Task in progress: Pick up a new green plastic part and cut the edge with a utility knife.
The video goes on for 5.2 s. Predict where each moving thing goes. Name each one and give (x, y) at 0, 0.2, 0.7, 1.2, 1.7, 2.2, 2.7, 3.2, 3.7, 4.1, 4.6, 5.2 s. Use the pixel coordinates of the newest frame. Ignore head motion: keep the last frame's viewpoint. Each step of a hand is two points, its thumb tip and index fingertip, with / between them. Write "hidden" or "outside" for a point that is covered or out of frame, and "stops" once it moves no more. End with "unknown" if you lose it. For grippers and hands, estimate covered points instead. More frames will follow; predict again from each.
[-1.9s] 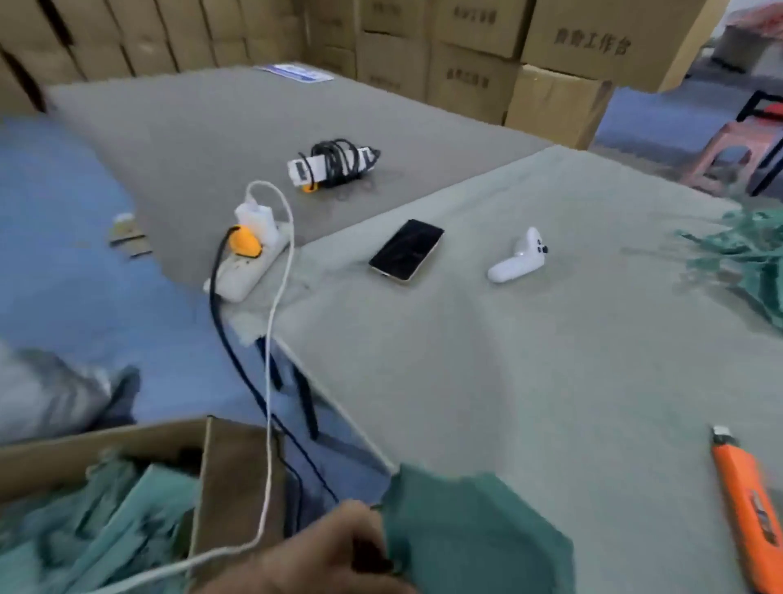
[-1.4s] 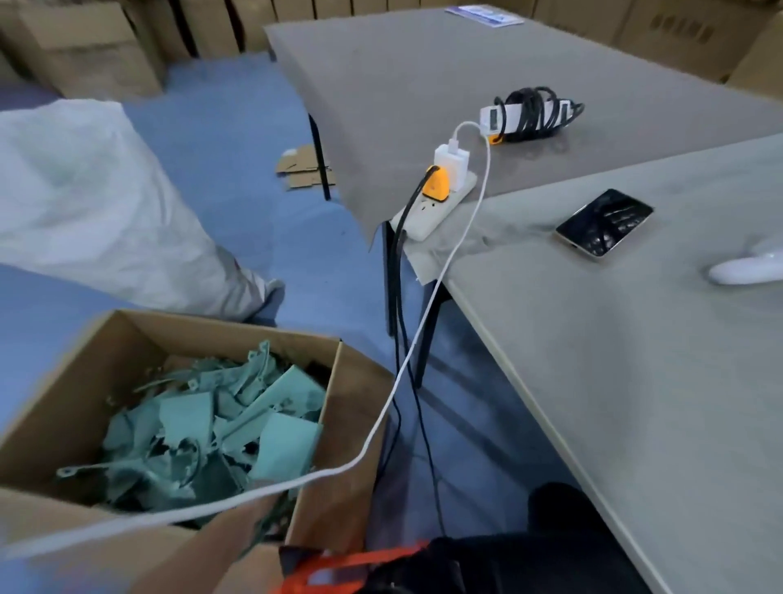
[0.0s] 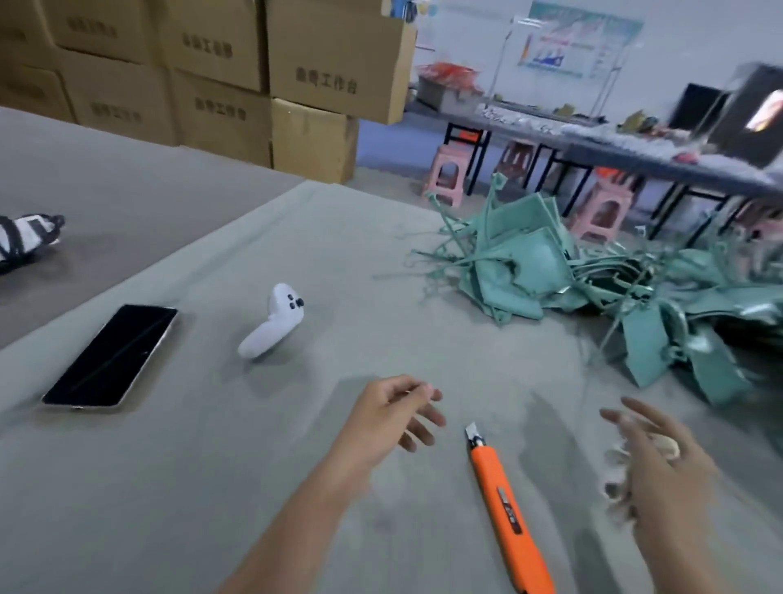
white cloth: hidden (550, 404) (485, 345) (546, 300) (586, 396) (448, 361) (530, 468) (652, 501) stops
orange utility knife: (508, 514) (508, 514) (508, 514) (508, 514) (508, 514) (508, 514) (508, 514) (508, 514) (553, 445) (551, 437) (544, 450) (465, 442)
green plastic part: (532, 263) (532, 263) (532, 263) (533, 268) (540, 332) (414, 297) (414, 342) (425, 356) (437, 372) (458, 425) (465, 402) (429, 373)
green plastic part with curved arm: hidden hidden (495, 282) (468, 282) (466, 281) (477, 272) (469, 292) stops

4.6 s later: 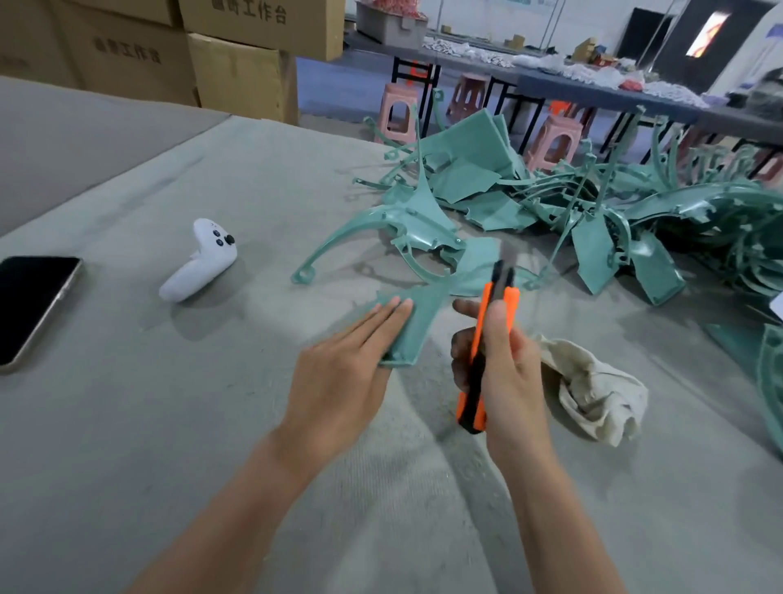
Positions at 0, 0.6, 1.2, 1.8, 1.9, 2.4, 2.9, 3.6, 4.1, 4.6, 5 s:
orange utility knife: (489, 345) (419, 357) (440, 348) (431, 359) (438, 357) (450, 353) (442, 360) (446, 367) (445, 360) (485, 336) (479, 373)
green plastic part: (414, 318) (373, 294) (380, 311) (373, 313) (373, 313) (379, 322) (376, 319) (380, 319) (378, 324) (396, 316) (407, 353)
left hand: (390, 344)/(409, 307) (339, 321)/(361, 280) (358, 322)/(373, 295) (356, 321)/(375, 290) (352, 326)/(374, 292) (358, 332)/(378, 305) (342, 333)/(367, 299) (344, 339)/(368, 302) (350, 338)/(370, 306) (377, 327)/(379, 315) (396, 353)/(423, 324)
right hand: (487, 299)/(447, 315) (403, 349)/(398, 334) (419, 341)/(418, 330) (406, 351)/(400, 349) (410, 350)/(405, 346) (422, 350)/(416, 345) (415, 355)/(411, 354) (416, 361)/(406, 359) (423, 356)/(414, 351) (480, 322)/(467, 331) (428, 351)/(419, 332)

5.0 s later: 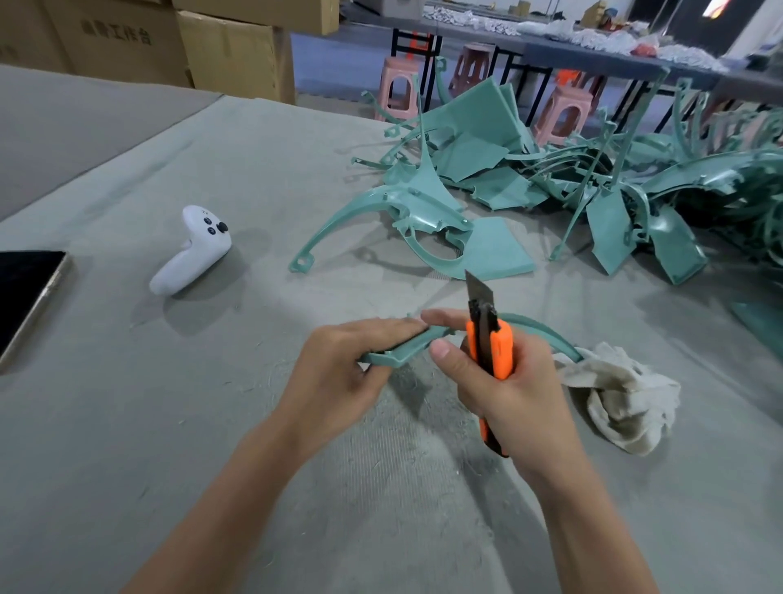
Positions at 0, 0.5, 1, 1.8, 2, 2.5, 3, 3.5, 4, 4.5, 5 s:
orange utility knife: (489, 361) (477, 363) (468, 357) (490, 324) (451, 340) (461, 334) (442, 331) (497, 322) (462, 340) (461, 336) (471, 320)
green plastic part: (414, 345) (404, 354) (400, 348) (395, 299) (397, 304) (407, 318) (399, 314) (408, 313) (398, 321) (400, 320) (403, 315)
left hand: (401, 347)/(430, 315) (405, 350)/(436, 327) (409, 340)/(428, 326) (374, 308)/(385, 333) (382, 312)/(387, 311) (394, 327)/(397, 291) (386, 322)/(396, 304) (389, 322)/(394, 285) (375, 332)/(394, 298) (379, 331)/(389, 303) (380, 325)/(390, 298)
right hand: (437, 346)/(426, 324) (424, 345)/(415, 353) (421, 337)/(413, 342) (466, 314)/(456, 318) (429, 332)/(428, 325) (444, 326)/(446, 318) (440, 323)/(422, 356) (481, 305)/(461, 339) (437, 324)/(450, 363) (436, 320)/(452, 361) (468, 310)/(448, 340)

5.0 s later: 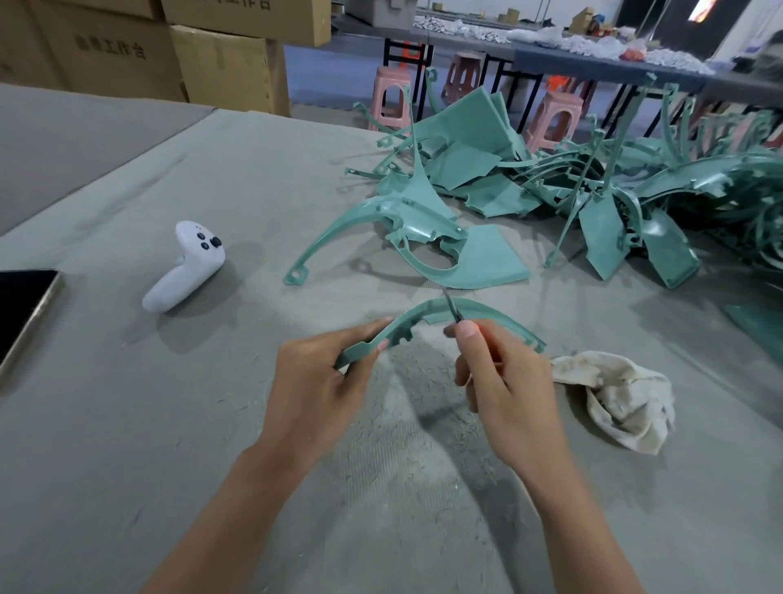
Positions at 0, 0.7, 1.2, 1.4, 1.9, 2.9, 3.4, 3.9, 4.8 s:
orange utility knife: (465, 333) (461, 353) (492, 354) (476, 396) (527, 383) (547, 321) (490, 342) (542, 328) (463, 351)
green plastic part: (398, 328) (391, 339) (401, 331) (400, 330) (387, 316) (369, 367) (360, 367) stops
left hand: (374, 339)/(384, 312) (372, 348)/(393, 316) (379, 343)/(384, 317) (383, 338)/(392, 309) (366, 321)/(362, 330) (356, 331)/(353, 333) (348, 330)/(343, 328) (350, 336)/(342, 332) (349, 330)/(345, 324)
right hand: (462, 323)/(443, 353) (432, 342)/(457, 377) (480, 315)/(455, 337) (467, 319)/(429, 360) (527, 304)/(484, 336) (527, 305)/(533, 306) (468, 331)/(471, 348) (526, 311)/(527, 339) (441, 341)/(454, 366)

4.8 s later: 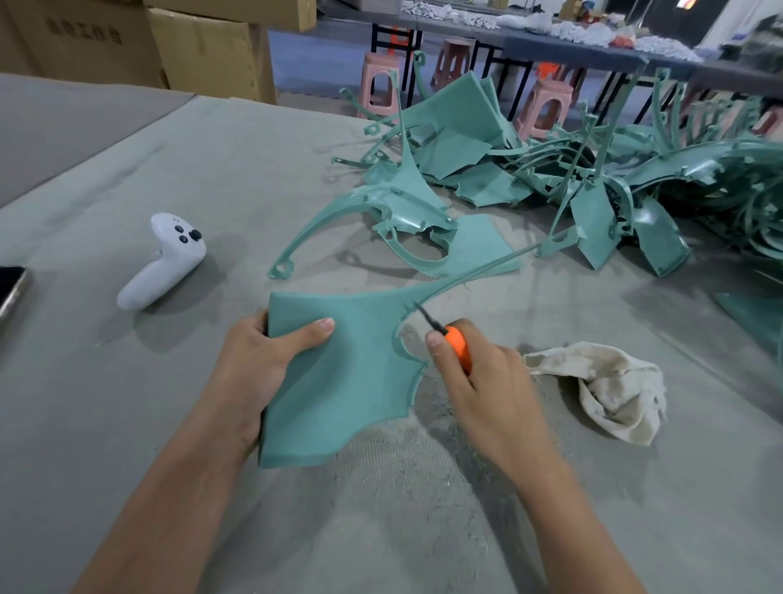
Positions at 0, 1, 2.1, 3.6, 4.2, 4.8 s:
orange utility knife: (454, 345) (454, 337) (471, 339) (479, 343) (504, 361) (563, 360)
green plastic part: (346, 364) (363, 315) (378, 327) (380, 329) (389, 341) (389, 334)
left hand: (336, 326)/(332, 320) (350, 320)/(351, 287) (355, 332)/(372, 303) (349, 331)/(377, 309) (365, 355)/(405, 335) (368, 339)/(391, 312)
right hand: (431, 335)/(445, 361) (428, 325)/(433, 338) (431, 326)/(439, 347) (449, 320)/(460, 346) (441, 331)/(432, 333) (540, 298)/(534, 315)

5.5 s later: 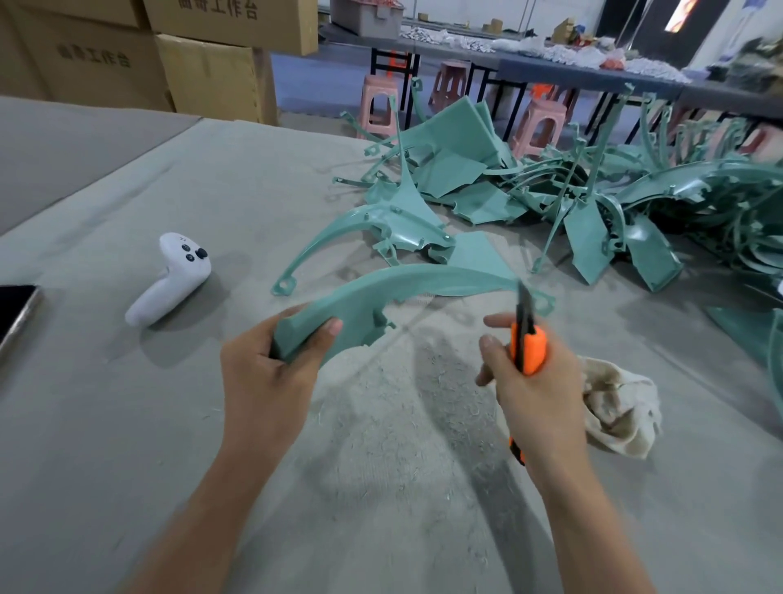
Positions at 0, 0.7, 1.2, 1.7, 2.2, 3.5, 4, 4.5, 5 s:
orange utility knife: (526, 361) (480, 332) (461, 351) (452, 354) (504, 335) (560, 372) (535, 371) (480, 386) (531, 376)
green plastic part: (355, 310) (384, 331) (374, 335) (370, 335) (380, 335) (369, 303) (360, 318) (360, 361) (447, 341)
left hand: (340, 318)/(335, 319) (361, 356)/(383, 307) (337, 380)/(387, 323) (340, 371)/(384, 317) (344, 367)/(381, 315) (338, 334)/(349, 292) (344, 335)/(354, 307) (339, 337)/(343, 318) (448, 455)/(435, 316)
right hand: (481, 332)/(483, 326) (488, 319)/(450, 331) (442, 341)/(453, 364) (430, 346)/(439, 360) (488, 317)/(490, 346) (531, 312)/(541, 348) (488, 343)/(484, 330) (430, 356)/(429, 374) (490, 324)/(492, 353)

